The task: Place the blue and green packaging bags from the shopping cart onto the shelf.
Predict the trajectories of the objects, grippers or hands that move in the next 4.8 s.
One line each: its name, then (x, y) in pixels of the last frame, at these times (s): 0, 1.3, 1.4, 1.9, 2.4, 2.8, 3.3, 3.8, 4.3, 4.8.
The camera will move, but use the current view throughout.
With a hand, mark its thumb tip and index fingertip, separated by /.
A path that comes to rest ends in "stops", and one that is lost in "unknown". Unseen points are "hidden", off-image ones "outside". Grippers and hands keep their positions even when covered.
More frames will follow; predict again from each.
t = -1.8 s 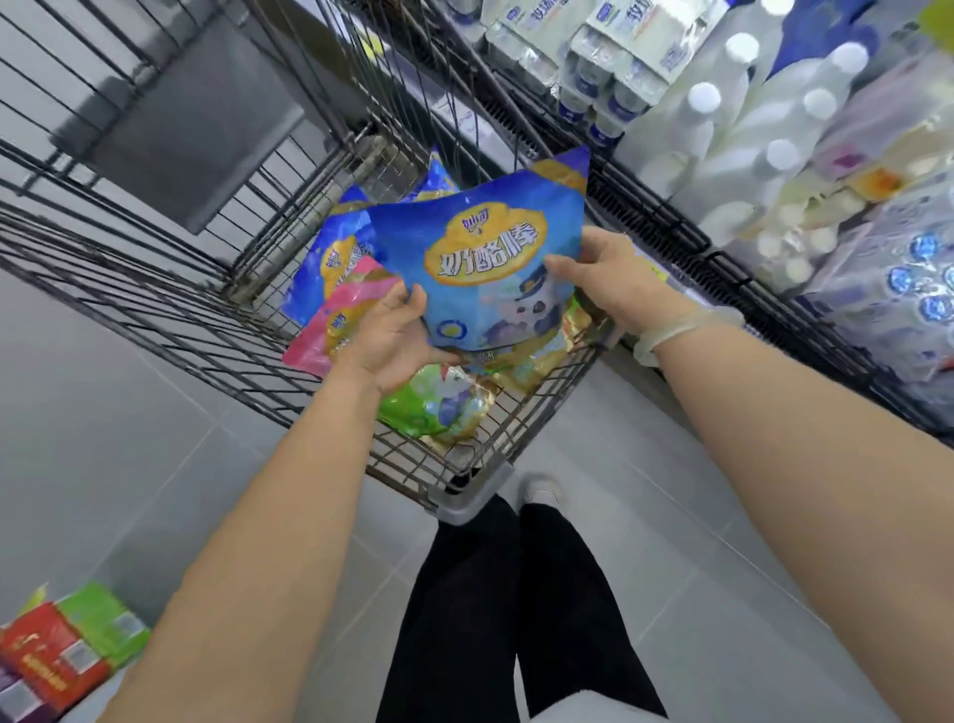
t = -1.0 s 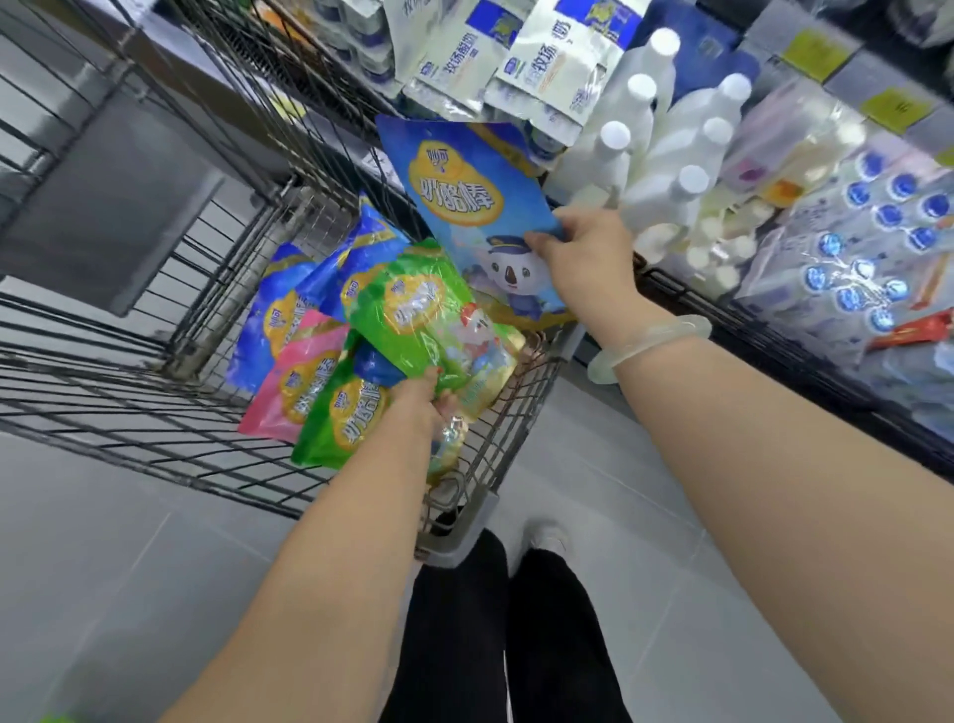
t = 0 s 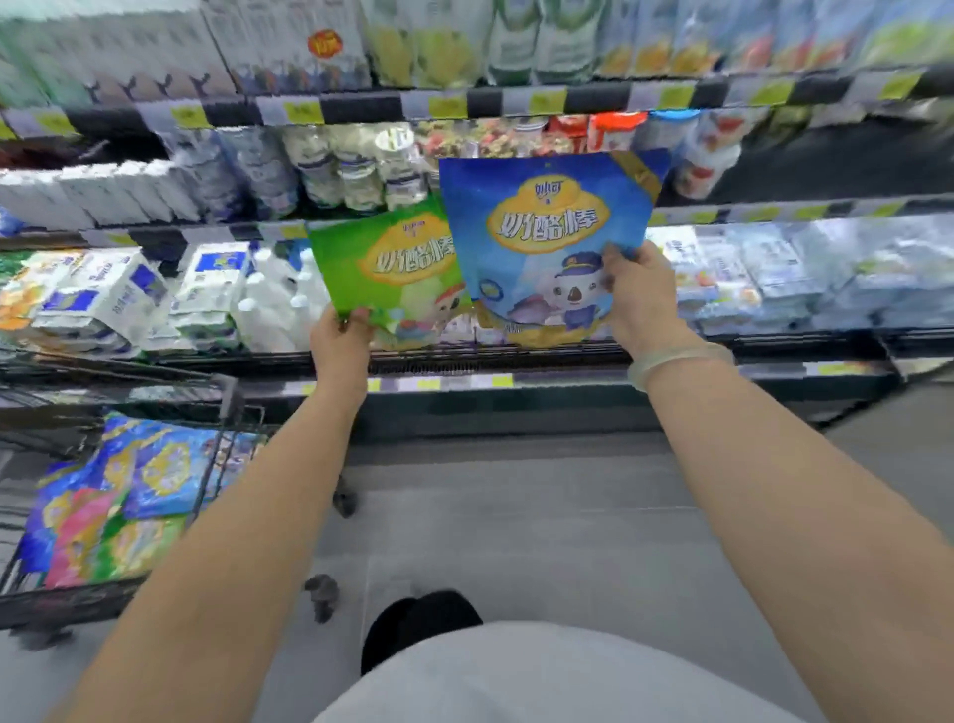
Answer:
blue cheese stick bag: (549, 246) outside outside outside (892, 168) (878, 130) (833, 126) (853, 113) stops
green cheese stick bag: (400, 271) (826, 186) (825, 180) (793, 151) (771, 147) hidden hidden hidden hidden hidden
left hand: (362, 310)/(370, 306) (788, 206)/(795, 209) (782, 200)/(796, 199) (754, 174)/(770, 170) (748, 165)/(726, 170) (784, 187)/(773, 177) (752, 168)/(733, 174) (780, 149)/(783, 127) (763, 190)/(744, 161) (635, 251)/(612, 235)
right hand: (607, 246)/(603, 245) outside outside (950, 179)/outside (878, 199)/(878, 190) (852, 156)/(859, 146) (798, 155)/(796, 162) (806, 134)/(802, 132) (793, 188)/(773, 174) (685, 219)/(672, 215)

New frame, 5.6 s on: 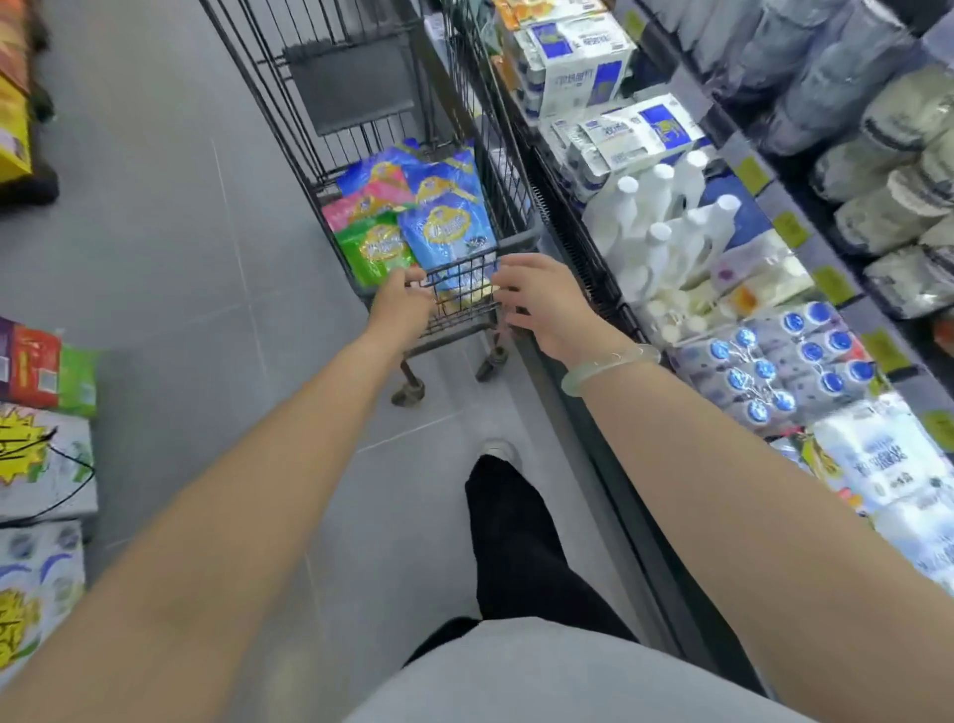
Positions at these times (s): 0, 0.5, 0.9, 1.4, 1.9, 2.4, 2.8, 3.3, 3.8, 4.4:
blue cheese stick bag: (450, 241) (450, 241) (450, 241) (459, 241) (426, 210) (436, 202) (469, 201) (469, 201) (483, 93) (557, 184)
green cheese stick bag: (377, 250) (377, 250) (377, 250) (377, 250) (377, 250) (399, 265) (397, 285) (420, 274) (380, 149) (429, 137)
left hand: (428, 301)/(427, 278) (401, 227)/(393, 226) (415, 238)/(408, 244) (431, 231)/(430, 230) (394, 198)/(398, 193) (373, 207)/(369, 205) (378, 276)/(361, 285) (397, 263)/(396, 263) (342, 148)/(347, 154) (378, 128)/(384, 121)
right hand: (503, 279)/(497, 267) (454, 188)/(453, 184) (465, 197)/(466, 196) (475, 211)/(489, 215) (451, 190)/(465, 183) (461, 182)/(468, 189) (482, 192)/(484, 207) (492, 198)/(487, 205) (505, 97)/(510, 134) (593, 185)/(584, 190)

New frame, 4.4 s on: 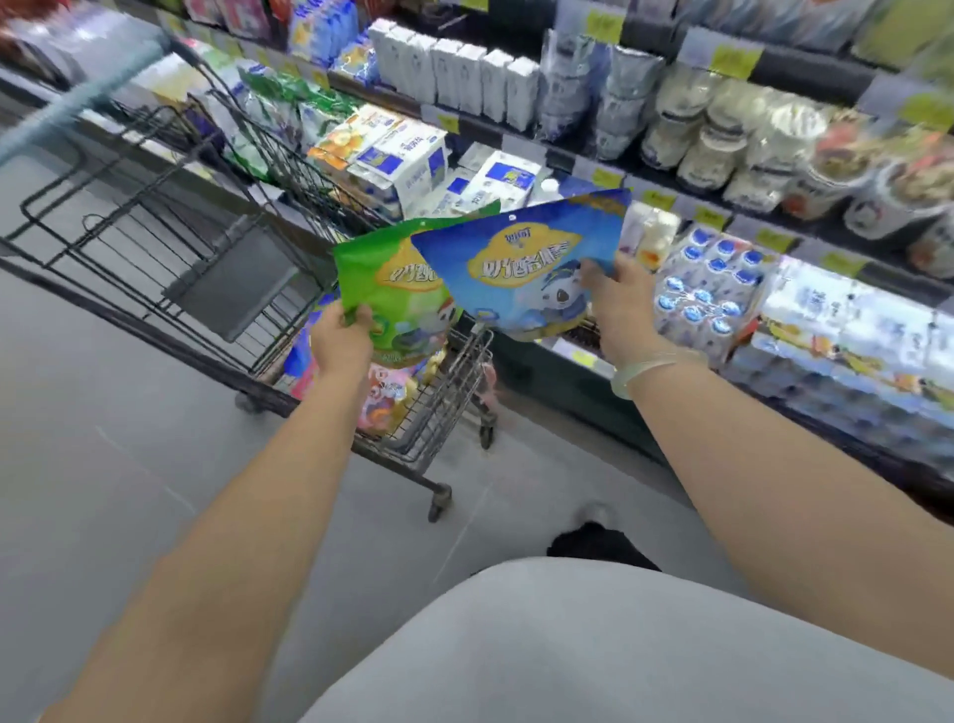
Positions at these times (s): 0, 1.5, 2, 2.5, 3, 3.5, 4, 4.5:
blue cheese stick bag: (529, 268) outside outside outside outside outside outside outside
green cheese stick bag: (400, 291) outside outside outside outside outside outside outside
left hand: (368, 310)/(371, 302) outside outside outside outside outside outside outside
right hand: (583, 259)/(573, 264) outside outside outside outside outside outside outside

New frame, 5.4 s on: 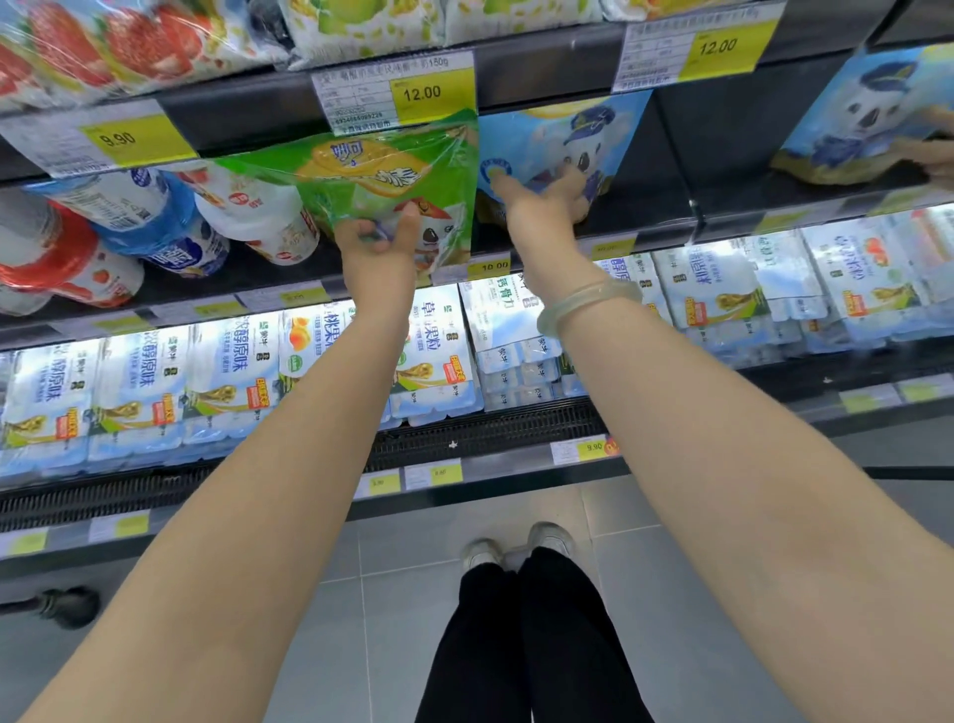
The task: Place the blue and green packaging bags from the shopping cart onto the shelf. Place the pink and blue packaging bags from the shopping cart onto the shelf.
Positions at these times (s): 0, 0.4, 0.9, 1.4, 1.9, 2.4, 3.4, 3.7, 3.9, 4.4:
green cheese stick bag: (380, 197) (392, 186) (390, 180) stops
left hand: (411, 211)/(383, 234) (401, 145)/(350, 189) (392, 238)/(397, 215) (261, 368)/(243, 311) outside outside outside outside outside outside
right hand: (495, 178)/(555, 172) (439, 180)/(430, 197) (436, 239)/(427, 214) (281, 345)/(280, 324) outside outside outside outside outside outside

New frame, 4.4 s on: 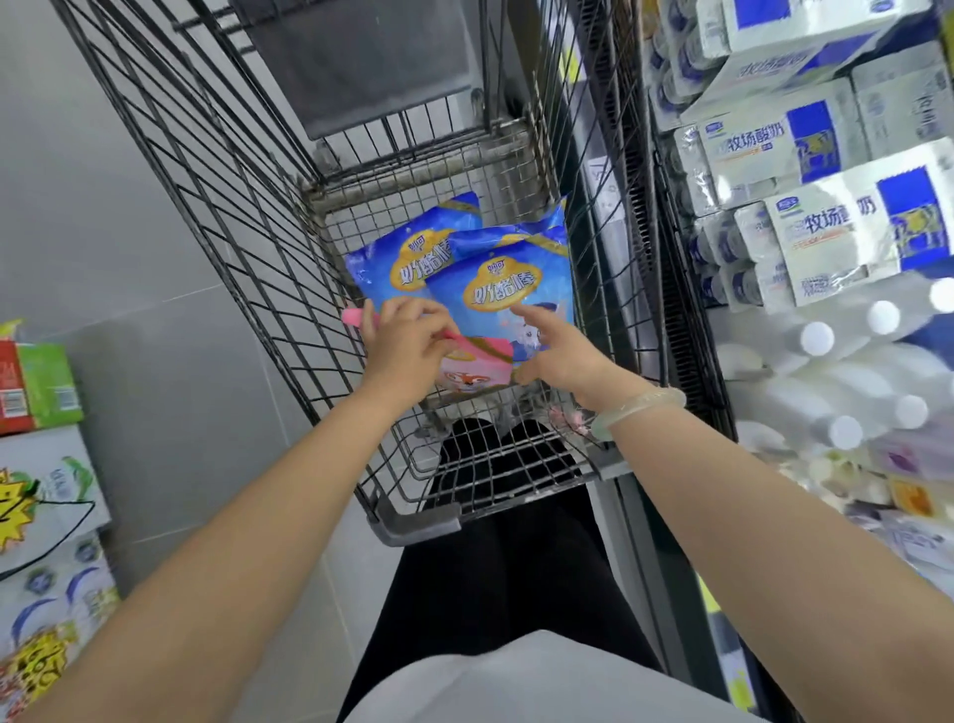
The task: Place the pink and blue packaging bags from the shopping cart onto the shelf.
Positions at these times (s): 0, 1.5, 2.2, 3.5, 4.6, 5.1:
pink cheese stick bag: (455, 355) (602, 254) outside outside outside outside
blue cheese stick bag: (504, 295) (439, 302) (694, 505) outside outside outside
left hand: (457, 336)/(456, 335) (396, 325)/(396, 331) (592, 458)/(566, 495) outside outside outside
right hand: (517, 373)/(508, 312) (620, 297)/(612, 326) outside outside outside outside

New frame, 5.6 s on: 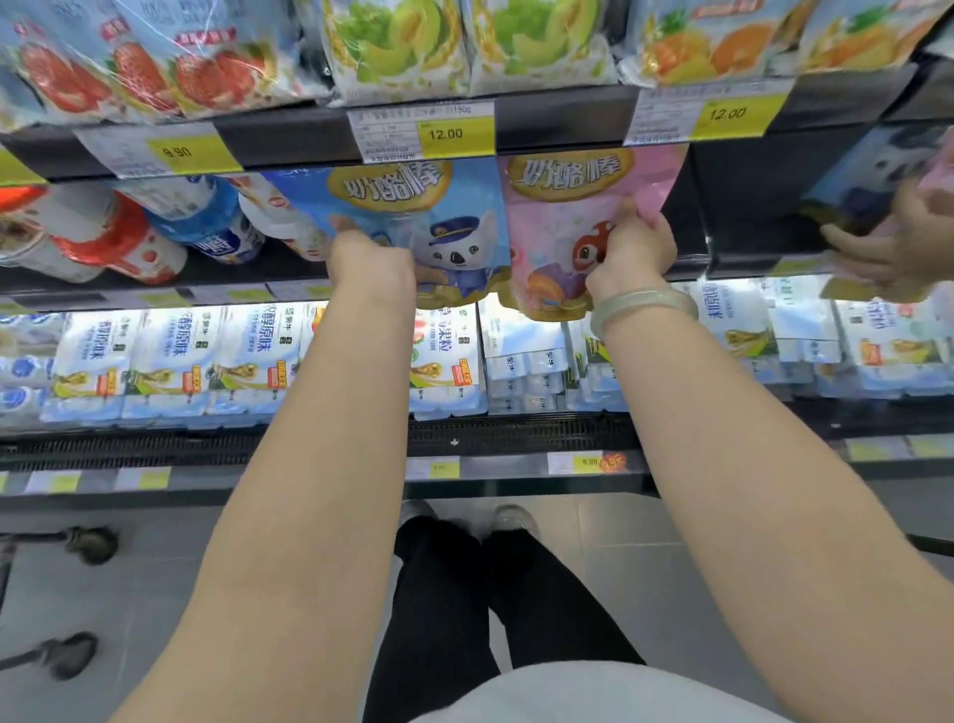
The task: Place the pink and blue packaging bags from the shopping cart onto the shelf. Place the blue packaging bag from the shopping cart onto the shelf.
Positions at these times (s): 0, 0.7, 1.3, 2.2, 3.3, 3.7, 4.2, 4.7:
pink cheese stick bag: (574, 224) (592, 215) (582, 210) (579, 193) hidden hidden hidden hidden
left hand: (401, 241)/(380, 242) (426, 195)/(478, 232) (408, 191)/(455, 214) (394, 216)/(416, 236) outside outside outside outside
right hand: (627, 202)/(608, 210) (631, 191)/(623, 194) (562, 210)/(575, 219) (501, 221)/(546, 216) outside outside outside outside

